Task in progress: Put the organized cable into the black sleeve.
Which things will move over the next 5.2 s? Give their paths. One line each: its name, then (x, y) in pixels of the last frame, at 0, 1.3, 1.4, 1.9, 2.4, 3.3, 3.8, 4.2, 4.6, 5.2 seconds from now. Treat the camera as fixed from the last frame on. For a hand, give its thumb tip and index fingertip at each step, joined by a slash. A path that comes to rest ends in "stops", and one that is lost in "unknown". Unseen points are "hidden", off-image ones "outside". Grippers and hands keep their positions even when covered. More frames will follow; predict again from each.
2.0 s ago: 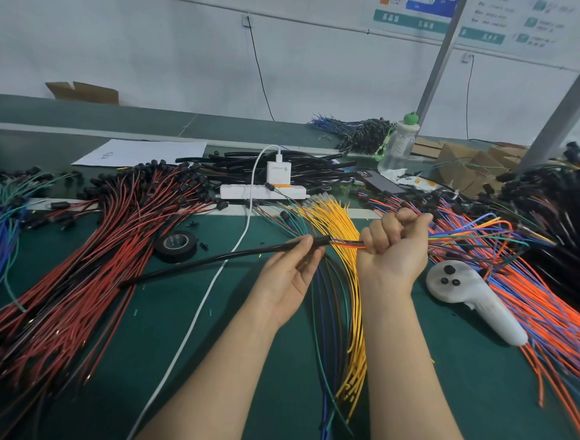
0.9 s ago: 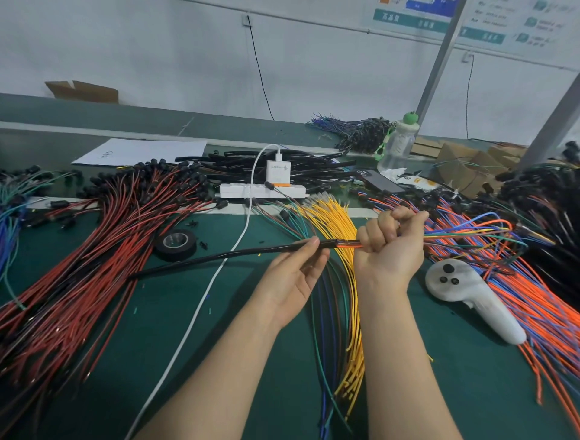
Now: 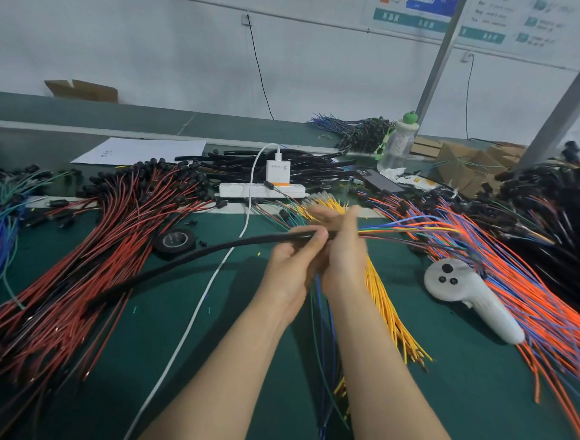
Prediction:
black cable sleeve: (208, 249) (185, 249) (189, 247) (202, 250) (196, 226) (170, 245) (196, 253) (325, 234) (483, 39) outside
multicolored cable bundle: (372, 232) (322, 231) (322, 232) (332, 235) (329, 226) (316, 233) (327, 236) (361, 233) (528, 46) outside
left hand: (323, 233)/(326, 230) (272, 216)/(279, 213) (277, 221)/(290, 221) (287, 222)/(298, 224) (293, 220)/(302, 208) (284, 218)/(295, 222) (299, 235)/(305, 258) (320, 231)/(312, 250) (489, 34)/(460, 56) outside
right hand: (352, 205)/(311, 212) (338, 212)/(323, 222) (334, 212)/(312, 220) (362, 217)/(337, 221) (347, 211)/(339, 206) (345, 215)/(314, 211) (346, 220)/(334, 223) (371, 215)/(363, 221) (492, 101)/(442, 110) outside

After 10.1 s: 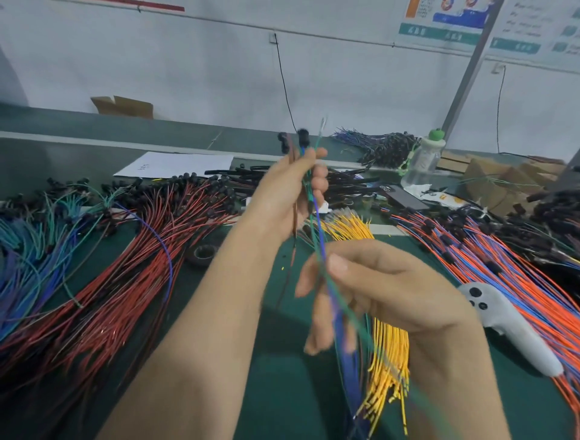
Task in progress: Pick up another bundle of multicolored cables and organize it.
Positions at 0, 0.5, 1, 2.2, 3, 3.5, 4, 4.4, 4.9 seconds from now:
multicolored cable bundle: (322, 249) (295, 299) (305, 306) (298, 303) (318, 294) (254, 275) (186, 270) (244, 278) (297, 306)
left hand: (311, 153)/(323, 156) (301, 250)/(315, 252) (307, 260)/(315, 270) (305, 262)/(308, 252) (325, 217)/(338, 232) (246, 188)/(255, 193) (171, 178)/(177, 179) (246, 202)/(253, 201) (297, 239)/(307, 248)
right hand: (312, 258)/(296, 290) (307, 253)/(301, 258) (317, 250)/(319, 260) (318, 261)/(321, 246) (346, 239)/(341, 239) unknown

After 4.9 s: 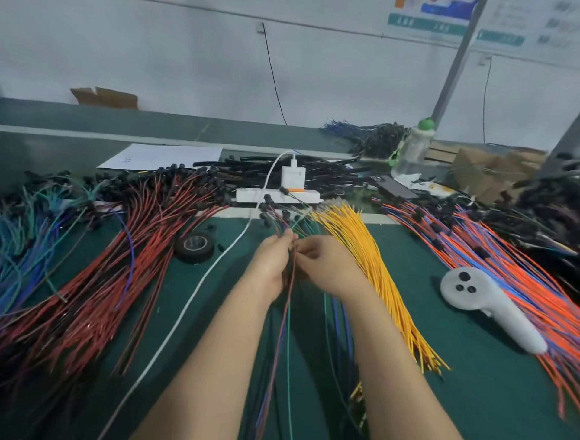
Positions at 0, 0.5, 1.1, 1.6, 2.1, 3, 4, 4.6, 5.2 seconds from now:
multicolored cable bundle: (290, 295) (277, 298) (279, 302) (290, 294) (363, 249) (323, 227) (340, 241) (362, 246) (384, 241)
left hand: (289, 228)/(299, 237) (280, 239)/(286, 237) (283, 238)/(295, 242) (274, 207)/(283, 210) (369, 174)/(382, 174) (286, 163)/(295, 161) (324, 239)/(326, 267) (299, 244)/(309, 259) (308, 241)/(318, 261)
right hand: (294, 254)/(290, 261) (366, 257)/(372, 253) (376, 232)/(376, 236) (292, 261)/(292, 257) (404, 248)/(417, 245) (331, 202)/(331, 205) (382, 193)/(370, 208) (387, 215)/(365, 226) (371, 217)/(348, 230)

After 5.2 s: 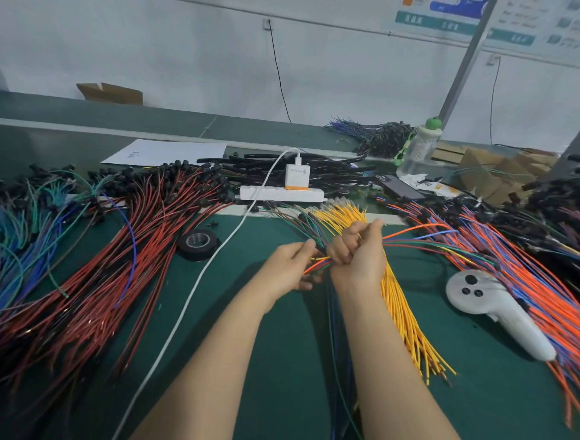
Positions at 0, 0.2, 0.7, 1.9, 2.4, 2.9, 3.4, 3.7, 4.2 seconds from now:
multicolored cable bundle: (390, 241) (398, 240) (408, 238) (404, 243) (406, 245) (406, 241) (406, 237) (407, 241) (409, 247)
left hand: (312, 241)/(322, 260) (328, 253)/(331, 275) (336, 259)/(335, 269) (331, 257)/(334, 262) (339, 263)/(336, 254) (334, 270)/(343, 257) (333, 266)/(339, 266) (334, 262)/(341, 257) (340, 257)/(349, 251)
right hand: (377, 217)/(354, 230) (388, 216)/(363, 231) (401, 213)/(371, 230) (393, 221)/(367, 234) (394, 223)/(370, 234) (391, 225)/(371, 235) (384, 219)/(364, 231) (386, 224)/(372, 234) (384, 230)/(376, 239)

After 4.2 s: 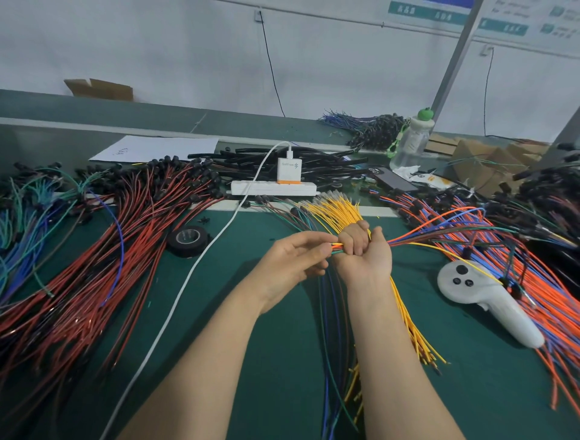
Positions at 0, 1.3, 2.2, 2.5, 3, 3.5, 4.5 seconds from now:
left hand: (330, 249)/(339, 243) (318, 233)/(328, 231) (315, 235)/(330, 240) (318, 245)/(326, 243) (321, 243)/(326, 240) (275, 203)/(309, 206) (256, 203)/(288, 202)
right hand: (376, 222)/(367, 231) (367, 214)/(357, 221) (381, 223)/(367, 225) (377, 224)/(364, 227) (373, 224)/(360, 226) (368, 216)/(345, 224) (356, 211)/(329, 219)

